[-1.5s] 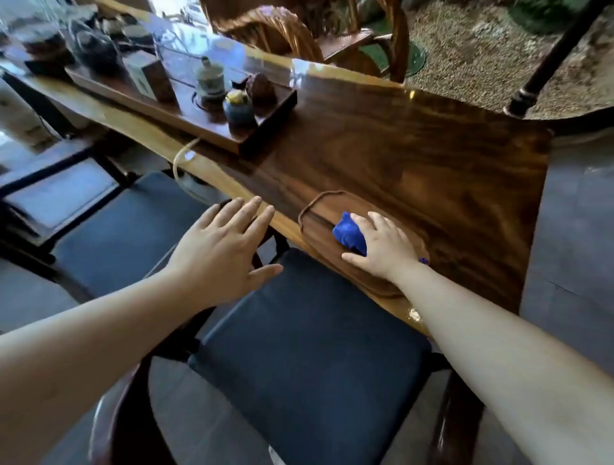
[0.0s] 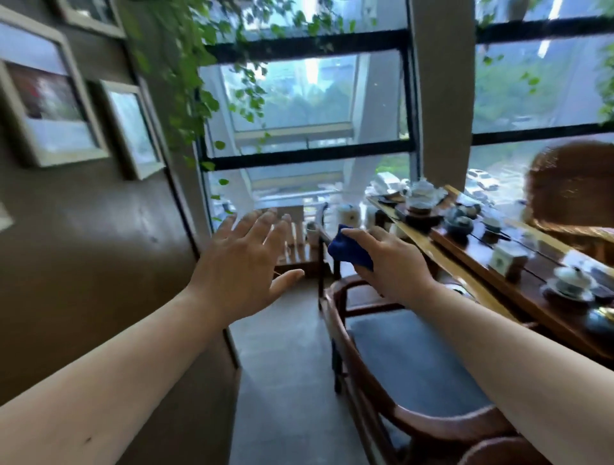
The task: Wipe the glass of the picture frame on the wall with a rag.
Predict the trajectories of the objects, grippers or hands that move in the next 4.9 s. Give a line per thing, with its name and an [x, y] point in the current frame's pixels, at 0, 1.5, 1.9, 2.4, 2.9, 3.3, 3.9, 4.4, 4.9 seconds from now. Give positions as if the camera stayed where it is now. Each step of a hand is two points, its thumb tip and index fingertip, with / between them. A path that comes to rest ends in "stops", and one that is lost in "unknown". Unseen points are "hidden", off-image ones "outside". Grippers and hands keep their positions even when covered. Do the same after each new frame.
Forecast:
blue rag: [349, 249] [47, 61] [22, 47] [39, 75] [46, 98] [60, 116] [86, 102] outside outside
left hand: [301, 271]/[280, 221] [35, 66]/outside [29, 79]/outside [27, 84]/outside [24, 87]/outside [24, 87]/outside [27, 84]/outside outside outside
right hand: [354, 265]/[344, 228] [50, 72]/[36, 34] [10, 59]/[4, 28] [38, 90]/[21, 63] [56, 114]/[34, 98] [72, 129]/[49, 118] [97, 118]/[80, 107] outside outside

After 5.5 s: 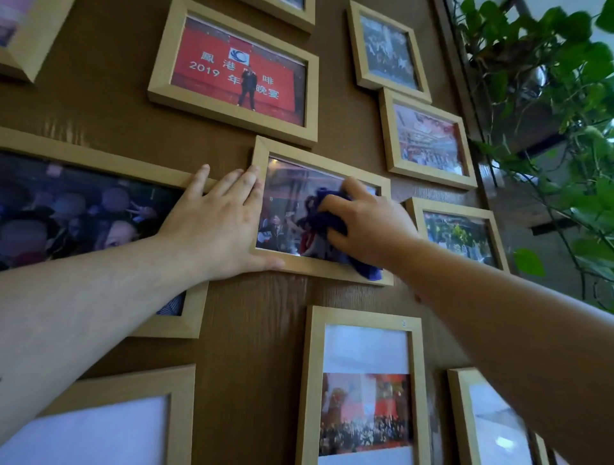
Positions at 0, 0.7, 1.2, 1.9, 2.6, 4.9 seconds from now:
blue rag: [332, 220] [353, 243] [423, 252] [474, 234] [471, 238] [518, 363]
left hand: [291, 259]/[262, 172] [291, 260]/[262, 172] [339, 268]/[325, 198] [437, 256]/[424, 196] [443, 271]/[423, 204] [502, 385]/[492, 331]
right hand: [325, 231]/[322, 206] [353, 260]/[342, 239] [419, 262]/[414, 237] [469, 239]/[467, 217] [464, 239]/[461, 221] [514, 373]/[504, 347]

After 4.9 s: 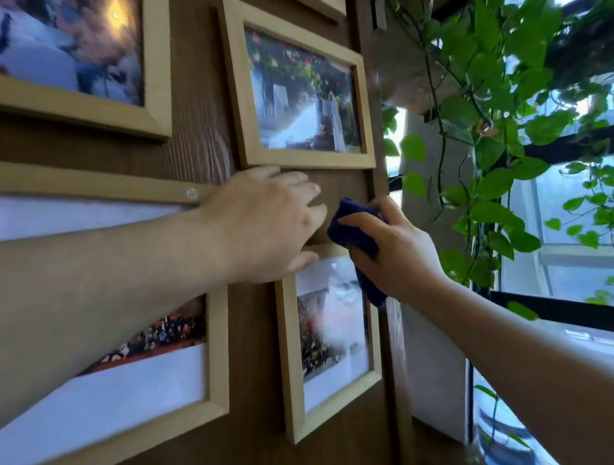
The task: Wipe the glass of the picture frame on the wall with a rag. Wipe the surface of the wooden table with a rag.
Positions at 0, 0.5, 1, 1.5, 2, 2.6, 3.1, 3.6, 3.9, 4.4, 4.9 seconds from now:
blue rag: [354, 235] [322, 289] [357, 295] [363, 316] [362, 336] [337, 387] [380, 369] outside hidden hidden hidden
left hand: [319, 258]/[323, 199] [299, 308]/[321, 233] [299, 309]/[323, 240] [298, 311]/[320, 240] [297, 308]/[322, 239] [295, 308]/[320, 240] [305, 314]/[320, 245] outside/[392, 390] unknown
right hand: [350, 246]/[342, 219] [318, 302]/[313, 275] [350, 307]/[346, 280] [360, 333]/[352, 312] [367, 359]/[354, 340] [343, 411]/[326, 393] [387, 388]/[371, 355] outside unknown

